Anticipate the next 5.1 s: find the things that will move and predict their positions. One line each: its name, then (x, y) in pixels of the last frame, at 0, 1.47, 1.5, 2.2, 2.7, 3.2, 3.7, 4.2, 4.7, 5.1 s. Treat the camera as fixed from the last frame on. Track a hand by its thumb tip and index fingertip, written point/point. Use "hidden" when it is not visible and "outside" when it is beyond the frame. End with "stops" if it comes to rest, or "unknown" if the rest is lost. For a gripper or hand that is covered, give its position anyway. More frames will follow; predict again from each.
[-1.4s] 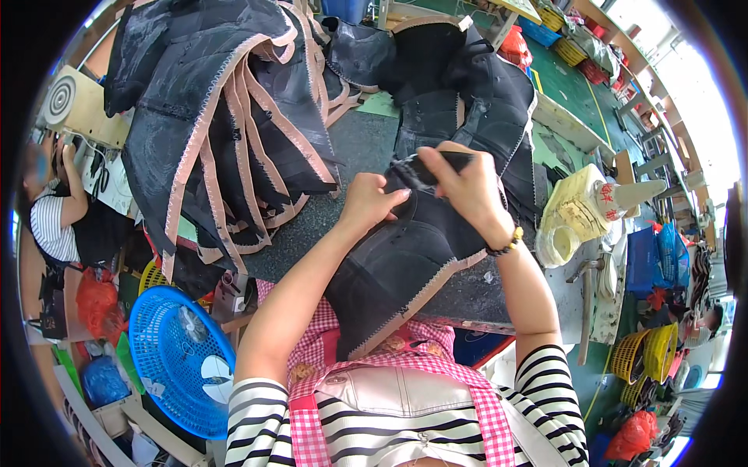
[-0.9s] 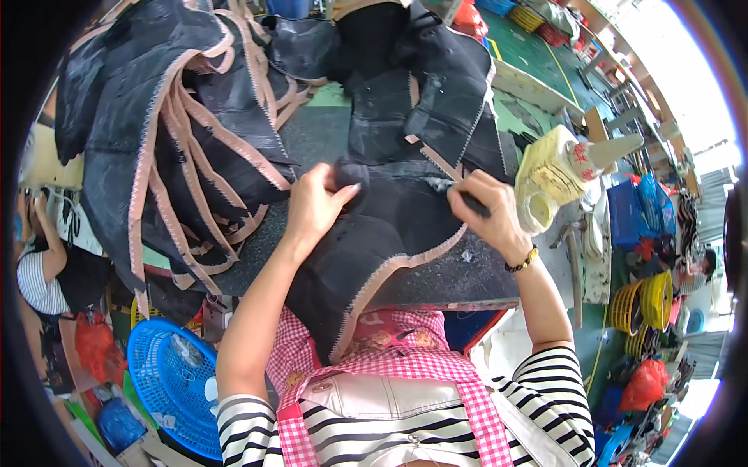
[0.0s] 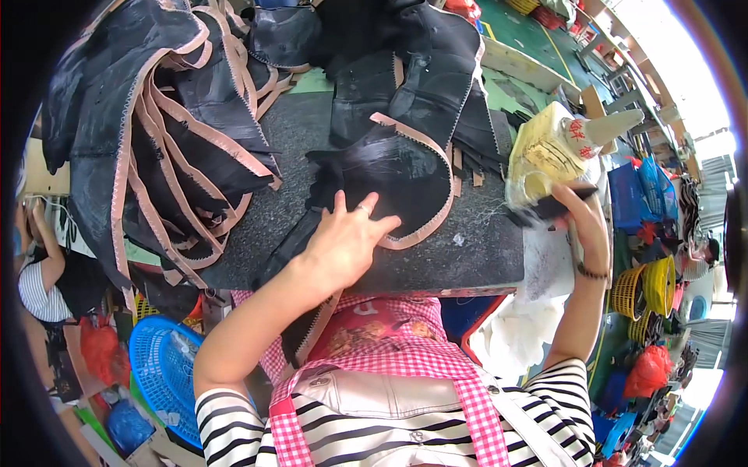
black glue brush: (550, 207) (518, 185) (534, 173) (487, 156) (416, 225) (464, 201) (324, 208) (294, 280) (474, 195) (554, 188)
black shoe upper with tan trim: (362, 193) (353, 205) (358, 199) (366, 186) (353, 196) (361, 195) (347, 212) (335, 209) (368, 205) (267, 4)
left hand: (357, 237)/(389, 215) (347, 258)/(358, 234) (353, 249)/(364, 226) (354, 246)/(373, 223) (346, 247)/(352, 234) (315, 290)/(305, 269) (299, 291)/(288, 278) (282, 299)/(266, 288) (284, 261)/(265, 249) unknown
right hand: (551, 181)/(544, 191) (477, 200)/(479, 196) (515, 180)/(516, 180) (469, 160)/(468, 169) (419, 226)/(419, 217) (476, 184)/(467, 194) (320, 235)/(323, 229) (291, 280)/(290, 274) (479, 173)/(475, 193) (580, 172)/(560, 186)

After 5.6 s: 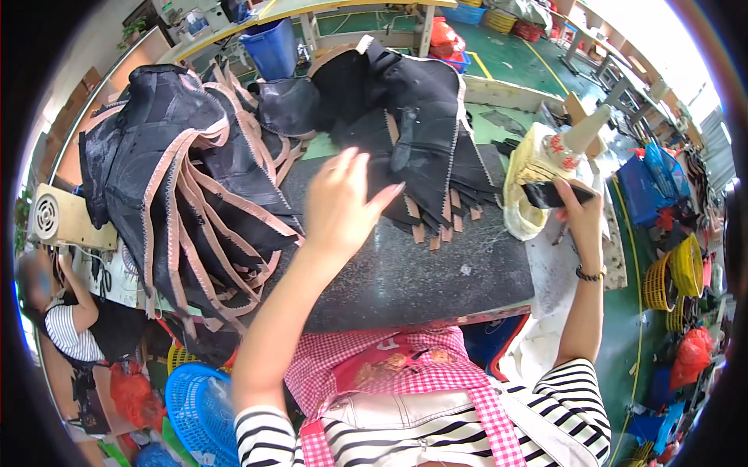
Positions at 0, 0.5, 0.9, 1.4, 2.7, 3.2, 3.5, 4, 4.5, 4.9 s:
black glue brush: (552, 194) (545, 209) (551, 211) (415, 189) (516, 211) (560, 222) (470, 192) (401, 289) (547, 222) (555, 237)
black shoe upper with tan trim: (423, 128) (418, 204) (405, 237) (390, 256) (372, 238) (380, 238) (375, 245) (352, 259) (376, 256) (371, 260)
left hand: (383, 180)/(349, 153) (390, 252)/(374, 226) (408, 244)/(389, 197) (386, 250)/(365, 225) (399, 274)/(425, 246) (392, 289)/(416, 266) (389, 294)/(405, 270) (377, 308)/(375, 293) (366, 309)/(370, 300) (356, 325)/(348, 308)
right hand: (556, 185)/(554, 191) (545, 202)/(547, 205) (555, 201)/(553, 207) (402, 186)/(409, 186) (505, 207)/(504, 210) (557, 205)/(553, 215) (454, 195)/(458, 201) (404, 289)/(405, 278) (539, 213)/(542, 217) (547, 218)/(547, 229)

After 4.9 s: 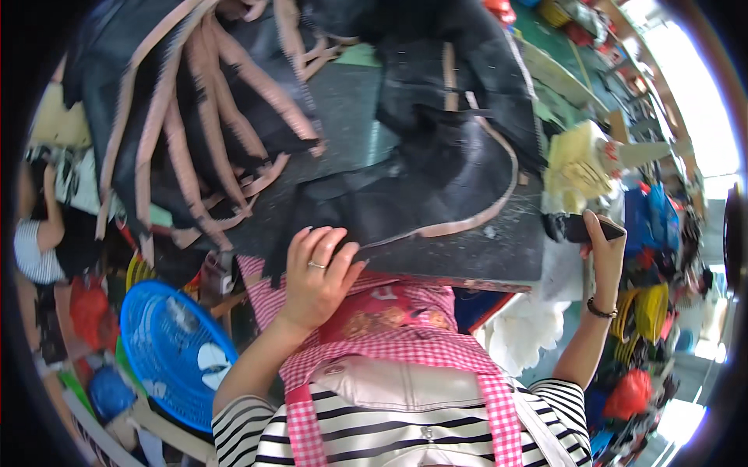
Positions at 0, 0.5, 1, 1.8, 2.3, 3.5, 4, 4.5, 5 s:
black glue brush: (581, 229) (408, 236) (332, 181) (342, 167) (591, 231) (565, 210) (579, 199) (582, 200) (586, 217)
black shoe upper with tan trim: (403, 193) (408, 194) (397, 203) (403, 204) (412, 186) (137, 61) hidden (93, 47) (93, 47)
black shoe upper with tan trim: (503, 82) (503, 82) (503, 82) (503, 82) (503, 82) (503, 82) (503, 82) (503, 82) (497, 48)
left hand: (358, 264)/(356, 243) (342, 275)/(340, 257) (319, 280)/(312, 266) (307, 282)/(304, 263) (405, 138)/(401, 104) (82, 72)/(78, 67) unknown
right hand: (581, 208)/(574, 218) (402, 241)/(402, 233) (313, 190)/(328, 181) (333, 153)/(361, 171) (593, 213)/(589, 223) (581, 192)/(575, 199) (589, 186)/(582, 193) (591, 193)/(585, 199) (597, 210)/(589, 212)

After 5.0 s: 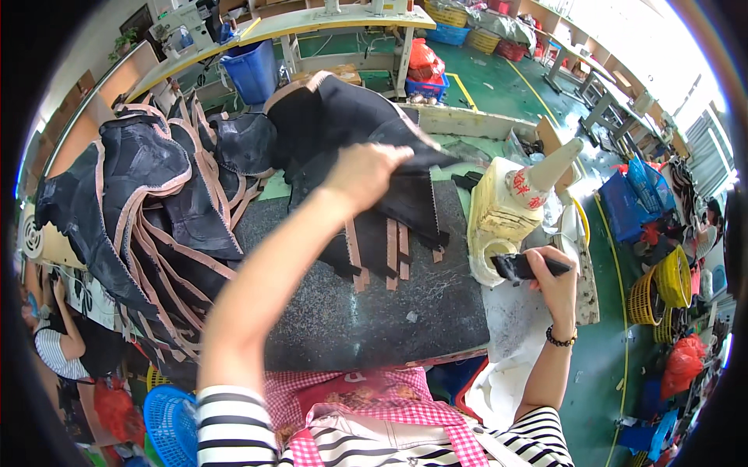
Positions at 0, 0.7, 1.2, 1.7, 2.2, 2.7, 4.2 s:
black glue brush: (526, 266) (539, 276) (349, 245) (365, 235) (536, 252) (410, 257) (387, 263)
black shoe upper with tan trim: (380, 140) (362, 262) (352, 307) (354, 304) (359, 288) (347, 286) (330, 295)
left hand: (380, 172)/(410, 158) (353, 269)/(331, 229) (339, 305)/(328, 284) (342, 317)/(327, 297) (377, 331)/(372, 282) (370, 328)/(371, 284) (359, 348)/(355, 319)
right hand: (535, 255)/(529, 259) (536, 259)/(532, 263) (335, 241)/(338, 237) (363, 225)/(363, 219) (528, 237)/(532, 237) (404, 244)/(407, 247) (386, 271)/(382, 259)

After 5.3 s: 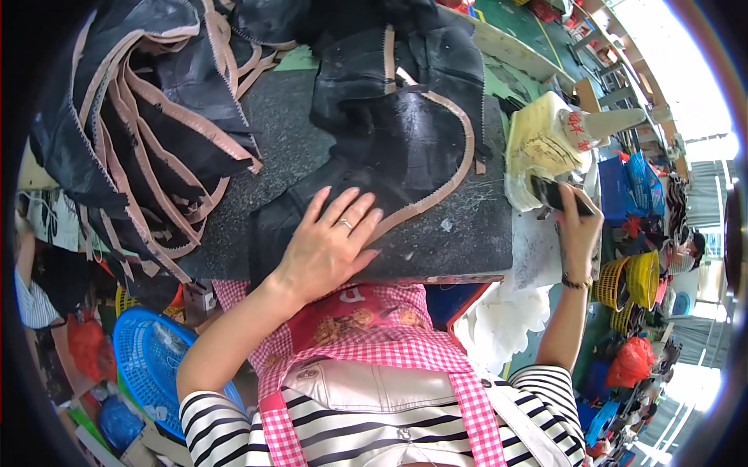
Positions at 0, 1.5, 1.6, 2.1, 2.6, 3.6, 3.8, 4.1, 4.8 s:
black glue brush: (559, 196) (329, 268) (383, 243) (440, 191) (540, 180) stops
black shoe upper with tan trim: (368, 175) (369, 187) (366, 188) (363, 198) (368, 190) (352, 245) (356, 242) (356, 242) (361, 249)
left hand: (364, 253)/(373, 217) (283, 283)/(269, 265) (279, 288)/(268, 267) (269, 291)/(265, 268) (375, 134)/(373, 109) (329, 151)/(320, 188) (299, 142)/(316, 173) (327, 166)/(329, 180) (324, 192)/(332, 193)
right hand: (565, 187)/(562, 186) (304, 273)/(299, 268) (337, 254)/(337, 254) (445, 182)/(445, 184) (546, 172)/(575, 146) (354, 157)/(341, 151) (356, 160)/(340, 152) (355, 162)/(340, 156) (358, 171)/(345, 164)

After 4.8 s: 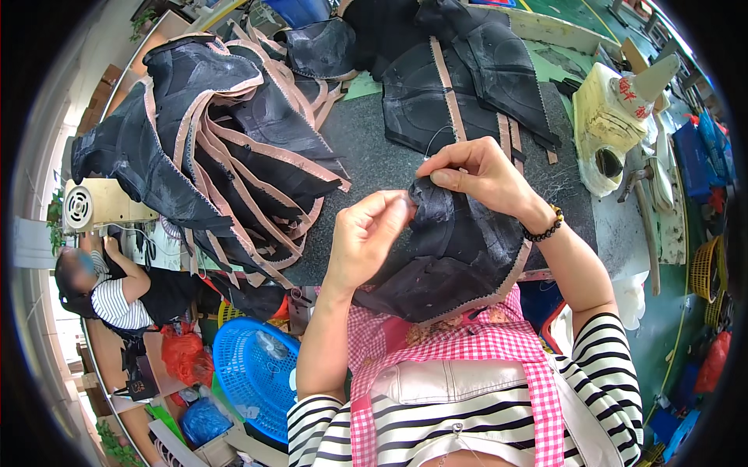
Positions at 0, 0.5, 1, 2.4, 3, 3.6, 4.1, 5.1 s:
black shoe upper with tan trim: (450, 251) (449, 250) (445, 163) (159, 133) stops
black shoe upper with tan trim: (503, 70) (503, 70) hidden (478, 131) (292, 61) (445, 176) (455, 190) (483, 182)
stack of black shoe uppers: (429, 88) (429, 88) (429, 88) (426, 117) (444, 164) (427, 89) stops
left hand: (404, 199)/(413, 200) (411, 217)/(413, 201) (381, 210)/(359, 163) (403, 125)/(395, 116) (242, 19)/outside (432, 160)/(410, 139) (440, 183)/(426, 133) (459, 177)/(449, 156)
right hand: (433, 178)/(420, 174) (441, 179)/(429, 173) (492, 44)/(478, 10) (500, 151)/(511, 109) (433, 100)/(451, 69) (486, 88)/(490, 48) (488, 148)/(493, 104) (594, 172)/(607, 144)

